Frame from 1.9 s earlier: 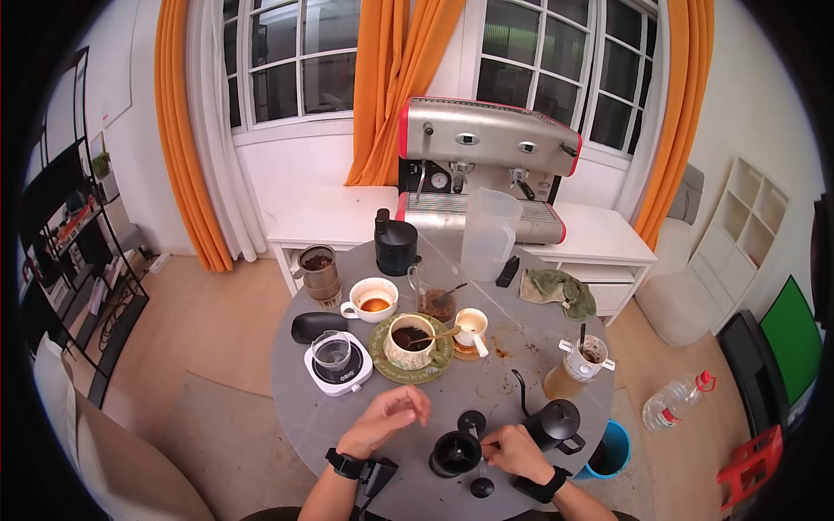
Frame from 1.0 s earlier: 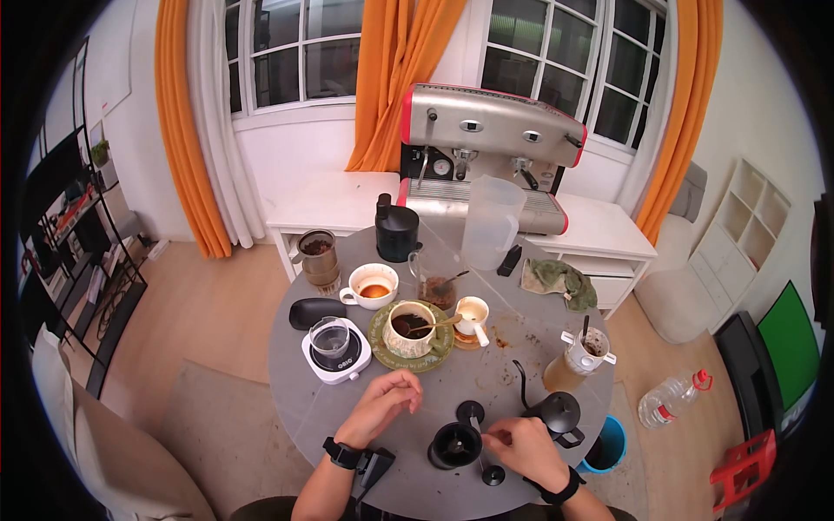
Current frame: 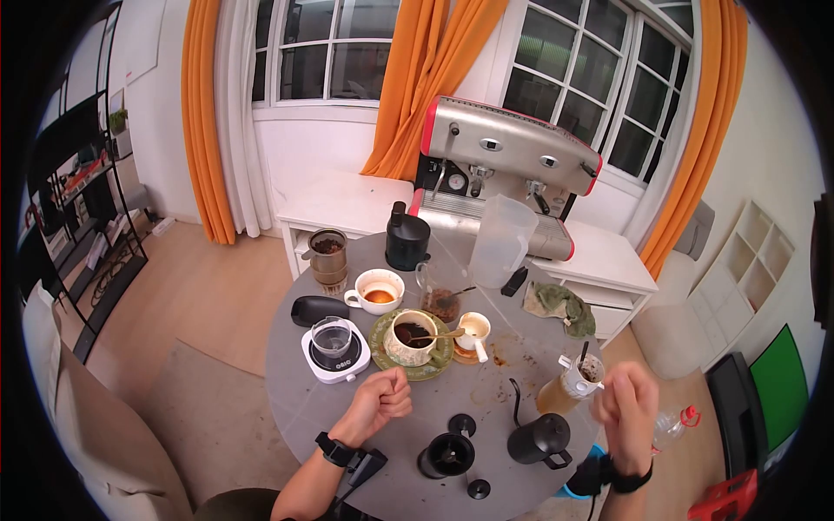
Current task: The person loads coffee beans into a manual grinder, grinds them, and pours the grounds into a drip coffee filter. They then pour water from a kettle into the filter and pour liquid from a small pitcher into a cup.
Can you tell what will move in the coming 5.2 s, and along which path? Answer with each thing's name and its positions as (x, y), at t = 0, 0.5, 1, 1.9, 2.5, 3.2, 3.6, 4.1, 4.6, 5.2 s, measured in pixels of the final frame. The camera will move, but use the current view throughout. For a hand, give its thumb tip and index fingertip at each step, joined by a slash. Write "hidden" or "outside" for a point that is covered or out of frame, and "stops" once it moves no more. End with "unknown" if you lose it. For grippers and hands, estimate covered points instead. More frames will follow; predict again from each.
black long-handled spoon: (457, 293) (455, 293) (451, 292) (511, 355) (498, 477) (532, 311) (474, 279) (459, 292) stops
right hand: (616, 371)/(599, 386) (463, 275)/(477, 298) (466, 280)/(471, 297) (561, 361)/(561, 390) (533, 500)/(544, 495) (584, 331)/(577, 367) (485, 271)/(482, 287) (479, 279)/(478, 294) (474, 432)/(479, 434) (470, 447)/(478, 444)

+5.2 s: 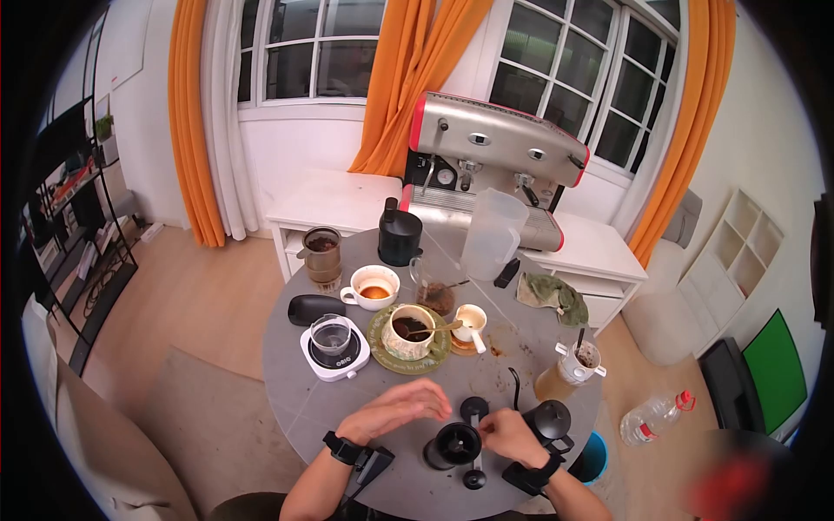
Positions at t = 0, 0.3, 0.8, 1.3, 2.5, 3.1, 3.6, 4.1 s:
black manual coffee grinder body: (455, 445) (455, 445) (449, 449) (449, 448) (444, 446) (435, 441) stops
grinder lid with metal crank handle: (476, 439) (505, 443) (478, 480) (482, 480) (501, 445) (488, 415) (422, 405) (440, 461)
left hand: (420, 402)/(444, 400) (425, 400)/(447, 403) (453, 415)/(480, 438) (459, 427)/(471, 446) (449, 401)/(473, 441) (440, 473)/(462, 435) stops
right hand: (474, 437)/(481, 434) (500, 442)/(507, 445) (471, 475)/(475, 481) (473, 472)/(472, 478) (537, 454)/(553, 432) (517, 387)/(529, 372) (387, 376)/(385, 355) outside/(394, 514)

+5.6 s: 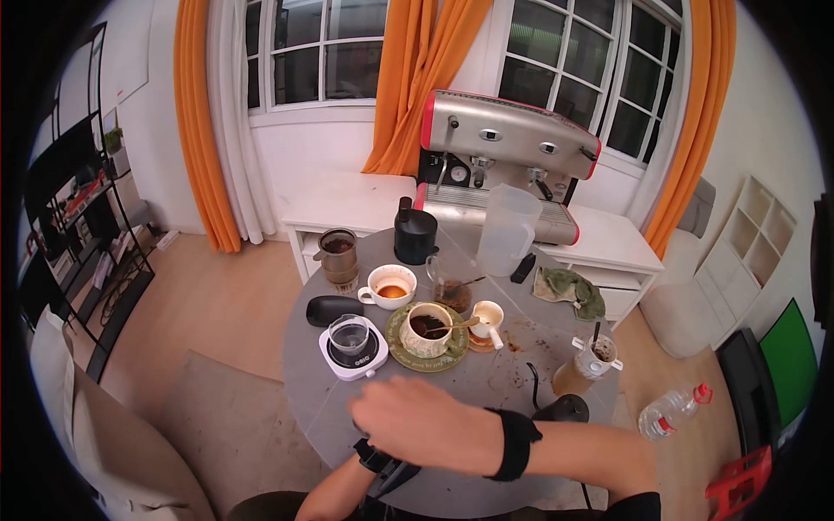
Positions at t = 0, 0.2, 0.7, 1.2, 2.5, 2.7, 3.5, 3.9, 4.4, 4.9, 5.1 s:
grinder lid with metal crank handle: hidden (450, 444) (504, 439) (464, 390) (500, 406) (477, 389) (471, 466) (506, 423) (437, 395) (456, 443) (459, 461)
right hand: (384, 427)/(380, 413) (398, 501)/(397, 486) (558, 468)/(562, 444) (461, 350)/(462, 326) (545, 394)/(541, 373) (488, 357)/(482, 332) outside/(482, 517) (562, 425)/(553, 404) (409, 371)/(412, 346) (401, 519)/(386, 497) outside/(445, 517)

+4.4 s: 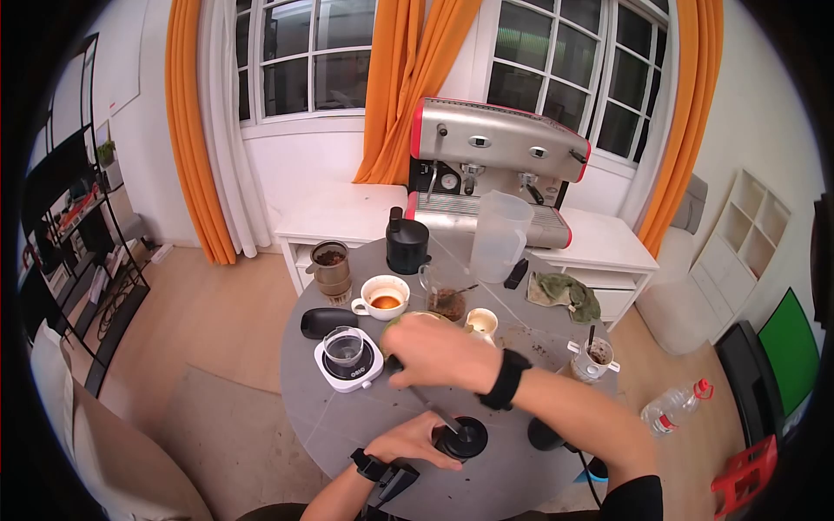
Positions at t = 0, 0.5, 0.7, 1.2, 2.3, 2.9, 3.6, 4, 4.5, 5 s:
black manual coffee grinder body: (455, 442) (453, 439) (454, 438) (454, 439) (463, 440) (480, 449) (483, 443) (477, 441) (478, 442) (470, 431)
grinder lid with metal crank handle: (433, 405) (453, 452) (456, 470) (469, 476) (466, 486) (489, 494) (497, 489) (496, 488) (499, 486) (498, 471)
left hand: (454, 464)/(464, 437) (457, 462)/(475, 430) (455, 468)/(480, 433) (458, 469)/(479, 435) (465, 473)/(491, 440) (481, 477)/(501, 443) (492, 475)/(506, 436) (484, 475)/(499, 435) (488, 475)/(499, 434) (488, 463)/(492, 425)
right hand: (404, 382)/(406, 357) outside/(385, 507) outside outside (466, 481)/(453, 430) (471, 484)/(474, 435) (485, 488)/(468, 445) (472, 487)/(462, 433) (467, 488)/(459, 431) (466, 483)/(467, 429)

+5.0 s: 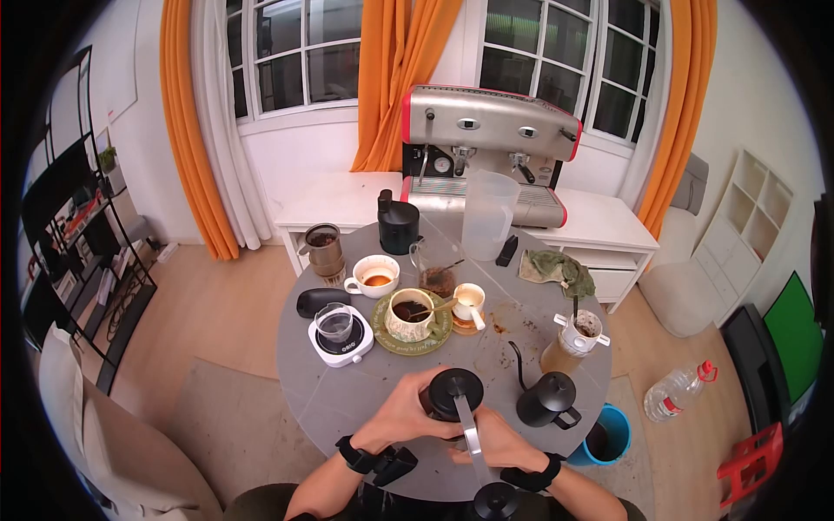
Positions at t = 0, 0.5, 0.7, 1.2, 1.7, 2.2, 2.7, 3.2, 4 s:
black manual coffee grinder body: (446, 397) (436, 394) (429, 404) (440, 416) stops
grinder lid with metal crank handle: (472, 439) (462, 437) (449, 443) (445, 456) stops
clear glass grinder catch jar: (461, 431) (468, 423) (488, 425) (512, 433) (572, 396) (615, 318) (594, 315) (593, 313) (516, 421)
left hand: (463, 431)/(468, 392) (455, 428)/(457, 386) (443, 434)/(450, 395) (436, 445)/(460, 413) (432, 445)/(463, 407) (422, 359)/(421, 336) (430, 367)/(431, 352) stops
right hand: (448, 454)/(450, 400) (451, 446)/(469, 408) (474, 446)/(493, 410) (497, 454)/(515, 417) (552, 424)/(580, 373) (613, 335)/(620, 300) (609, 317)/(593, 299) (611, 319)/(593, 298) (502, 439)/(519, 401)

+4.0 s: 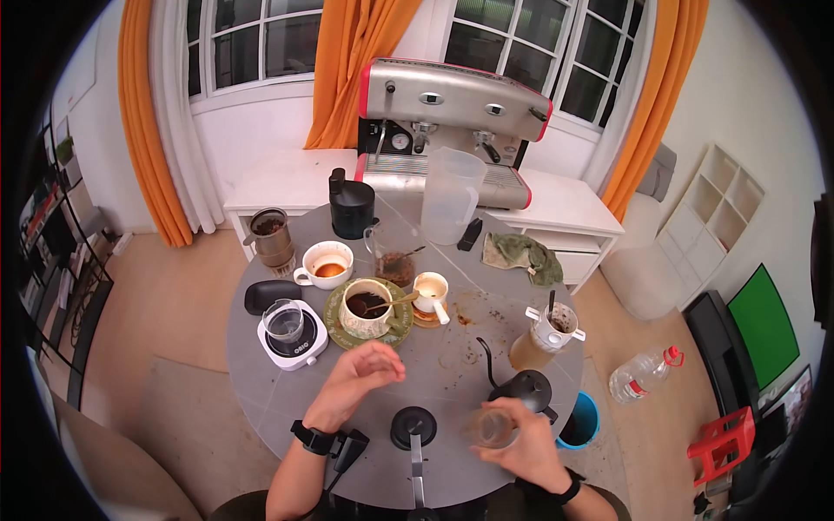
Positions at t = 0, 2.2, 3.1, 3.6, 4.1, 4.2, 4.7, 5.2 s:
clear glass grinder catch jar: (491, 429) (468, 433) stops
black gooseneck kettle: (524, 392) (568, 388) (623, 372) (625, 372) (623, 370) (621, 370) (591, 387) (523, 398)
right hand: (477, 448)/(494, 407) (603, 395)/(602, 411) (656, 371)/(657, 387) (657, 367)/(660, 385) (655, 367)/(659, 383) (656, 370)/(659, 384) (632, 399)/(632, 408) (554, 407)/(555, 424)

